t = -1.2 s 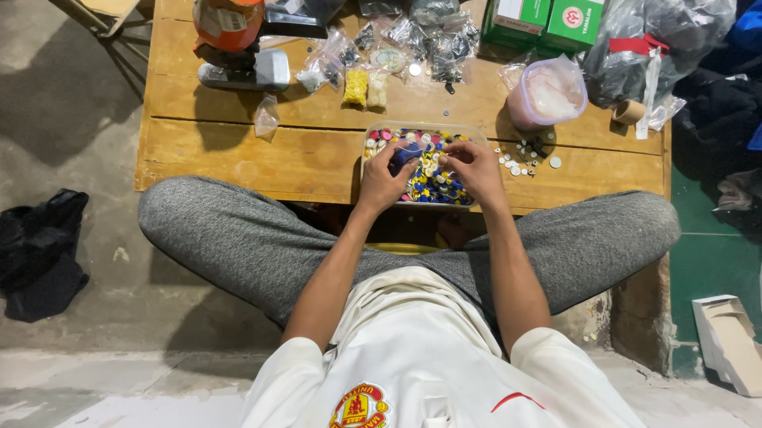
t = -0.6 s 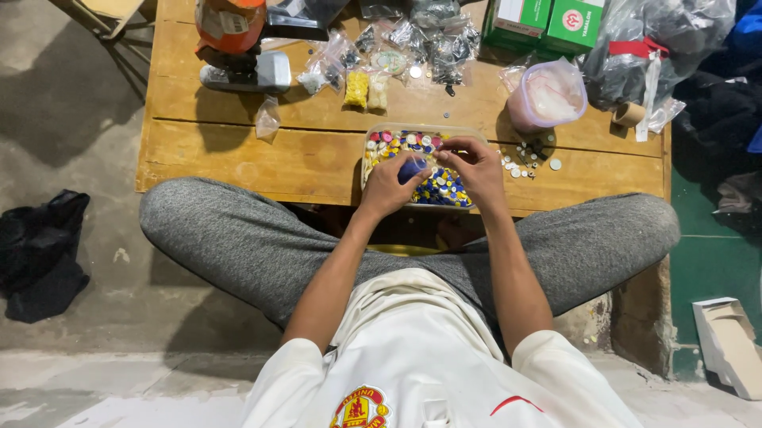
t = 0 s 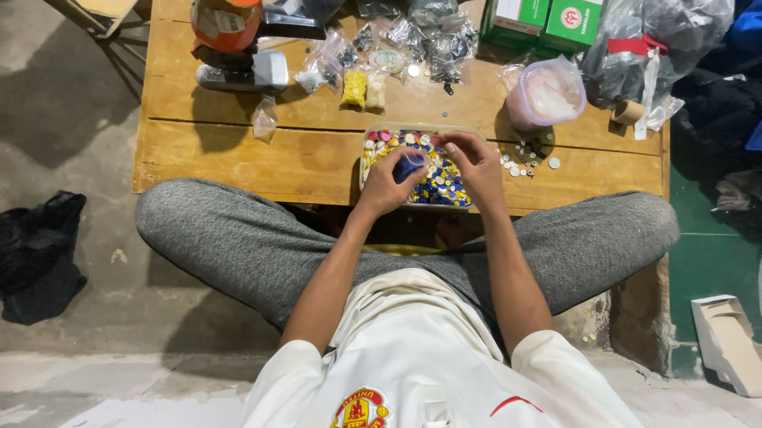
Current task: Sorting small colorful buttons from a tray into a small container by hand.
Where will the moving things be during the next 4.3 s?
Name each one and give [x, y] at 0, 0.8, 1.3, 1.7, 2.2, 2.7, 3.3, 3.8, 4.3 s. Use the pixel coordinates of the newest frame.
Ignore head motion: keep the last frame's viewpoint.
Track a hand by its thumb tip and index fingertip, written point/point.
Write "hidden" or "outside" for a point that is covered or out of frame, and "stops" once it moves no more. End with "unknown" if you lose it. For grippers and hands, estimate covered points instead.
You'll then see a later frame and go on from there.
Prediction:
left hand: [428, 174]/[421, 156] [419, 166]/[404, 137] [416, 163]/[404, 140] [426, 167]/[414, 149] [428, 176]/[422, 152] [418, 164]/[412, 153] [419, 167]/[411, 145] [418, 162]/[409, 147] [421, 161]/[412, 147]
right hand: [444, 147]/[443, 133] [443, 163]/[439, 147] [428, 169]/[429, 154] [436, 164]/[432, 154] [439, 152]/[436, 142] [422, 181]/[415, 166] [440, 164]/[433, 149] [419, 178]/[416, 168] [431, 166]/[428, 155]

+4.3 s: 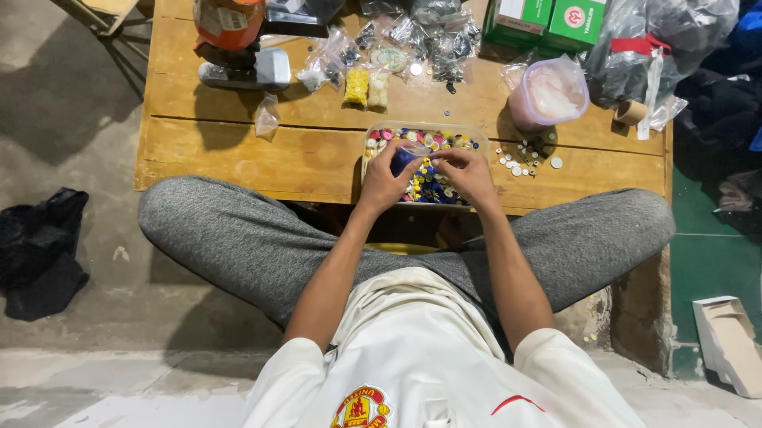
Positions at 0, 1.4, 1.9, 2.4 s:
left hand: [422, 160]/[413, 146] [420, 165]/[424, 155] stops
right hand: [433, 165]/[430, 154] [410, 167]/[400, 163] unknown

